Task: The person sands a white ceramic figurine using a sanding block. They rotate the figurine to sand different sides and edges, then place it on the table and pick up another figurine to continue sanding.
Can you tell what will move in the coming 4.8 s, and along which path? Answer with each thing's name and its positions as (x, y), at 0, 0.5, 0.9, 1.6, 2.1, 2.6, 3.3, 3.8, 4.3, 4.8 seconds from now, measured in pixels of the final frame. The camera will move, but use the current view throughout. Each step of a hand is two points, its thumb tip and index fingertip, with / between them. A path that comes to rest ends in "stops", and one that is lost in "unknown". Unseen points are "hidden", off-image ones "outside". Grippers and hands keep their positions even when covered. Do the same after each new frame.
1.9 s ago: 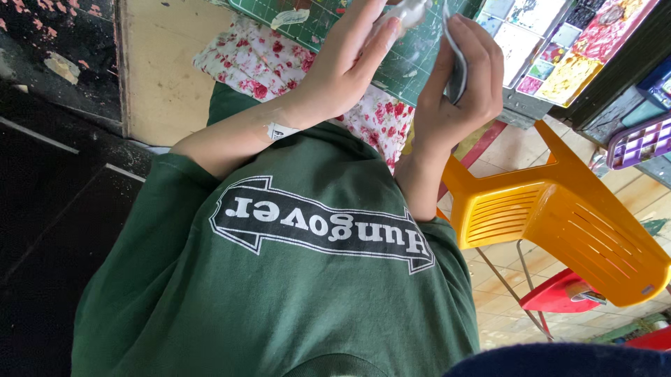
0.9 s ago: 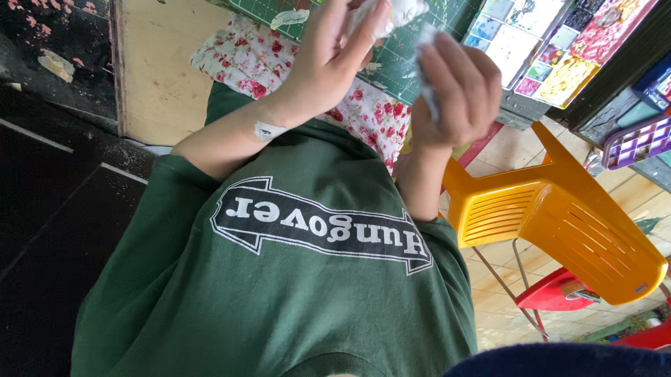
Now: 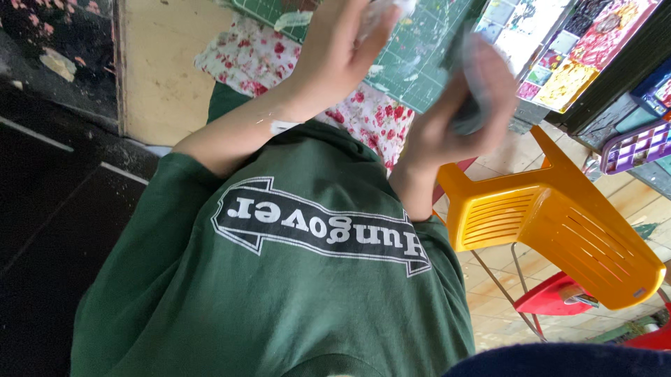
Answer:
white ceramic figurine: (388, 10) (385, 31) (392, 35) (403, 41) (395, 37) (410, 33) (417, 29) (410, 25) (404, 22) (399, 28)
folded grey sandpaper: (472, 89) (485, 63) (457, 64) (466, 68) (465, 77) (443, 79) (434, 85) (435, 33) (418, 51) (427, 52)
left hand: (397, 24)/outside (386, 9)/(406, 25) (400, 45)/(412, 10) (401, 40)/(424, 12) (408, 67)/(404, 13) (406, 60)/(408, 3) (414, 54)/(407, 5) unknown
right hand: (470, 62)/(481, 50) (481, 53)/(501, 34) (450, 48)/(460, 31) (460, 59)/(485, 36) (453, 68)/(471, 52) (442, 71)/(463, 70) (437, 66)/(443, 63) (430, 28)/(439, 18) (438, 33)/(444, 4) (456, 45)/(451, 21)

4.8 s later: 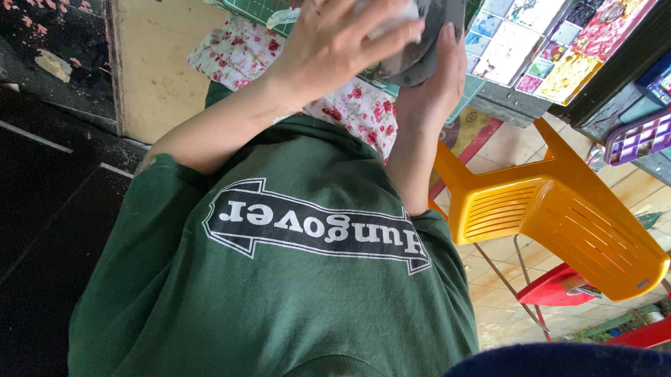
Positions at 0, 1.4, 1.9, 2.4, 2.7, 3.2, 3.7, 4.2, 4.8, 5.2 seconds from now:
white ceramic figurine: (396, 21) (378, 18) (375, 12) (370, 6) (368, 2) (340, 1) (380, 8) (384, 6) (388, 8) (397, 15)
folded grey sandpaper: (426, 44) (420, 61) (449, 53) (427, 54) (428, 53) (421, 47) (441, 57) (424, 58) (472, 55) (449, 61)
left hand: (380, 39)/(405, 29) (409, 33)/outside unknown
right hand: (456, 37)/(450, 11) (422, 59)/(451, 26) (443, 49)/(459, 16) (409, 42)/(419, 23) (409, 49)/(420, 33) (407, 40)/(420, 28) (436, 52)/(450, 42) (414, 52)/(426, 42) (464, 45)/(478, 30) (450, 70)/(454, 43)

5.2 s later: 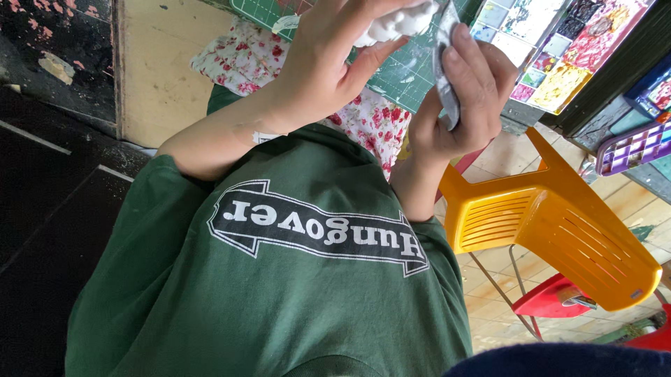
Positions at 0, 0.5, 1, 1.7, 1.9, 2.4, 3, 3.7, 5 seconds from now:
white ceramic figurine: (396, 23) (391, 20) (386, 36) (391, 56) (396, 57) (395, 28) (396, 30) hidden hidden
folded grey sandpaper: (446, 68) (446, 83) (444, 88) (444, 59) (453, 63) (474, 60) (448, 67) (456, 85) (463, 103)
left hand: (388, 41)/(401, 3) (376, 32)/(415, 39) (381, 40)/(411, 46) (386, 73)/(407, 69) (379, 70)/(398, 45) (391, 47)/(410, 7) (392, 53)/(390, 7) (369, 1)/outside (405, 71)/(415, 22)
right hand: (447, 78)/(451, 51) (444, 80)/(449, 63) (442, 88)/(444, 75) (433, 76)/(461, 37) (419, 76)/(461, 36) (453, 59)/(503, 28) (440, 73)/(460, 50) (445, 88)/(471, 73) (447, 87)/(460, 94)

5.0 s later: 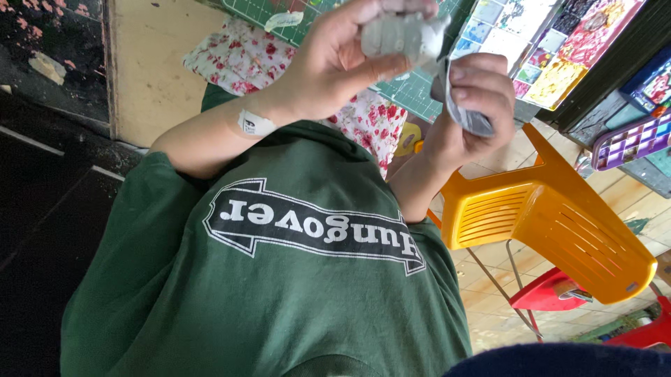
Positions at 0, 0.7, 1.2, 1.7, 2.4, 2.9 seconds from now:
folded grey sandpaper: (459, 99) (479, 78) (437, 97) (431, 105) (468, 65) (429, 85)
white ceramic figurine: (404, 37) (398, 30) (392, 34) (393, 38) (382, 31) (401, 22)
left hand: (400, 67)/(410, 17) (396, 57)/(397, 2) (405, 82)/(404, 20) (404, 73)/(411, 22) (397, 77)/(389, 4) (387, 41)/(406, 3)
right hand: (443, 83)/(457, 90) (463, 79)/(489, 69) (428, 85)/(440, 87) (415, 93)/(427, 96) (471, 76)/(514, 46) (431, 89)/(436, 62)

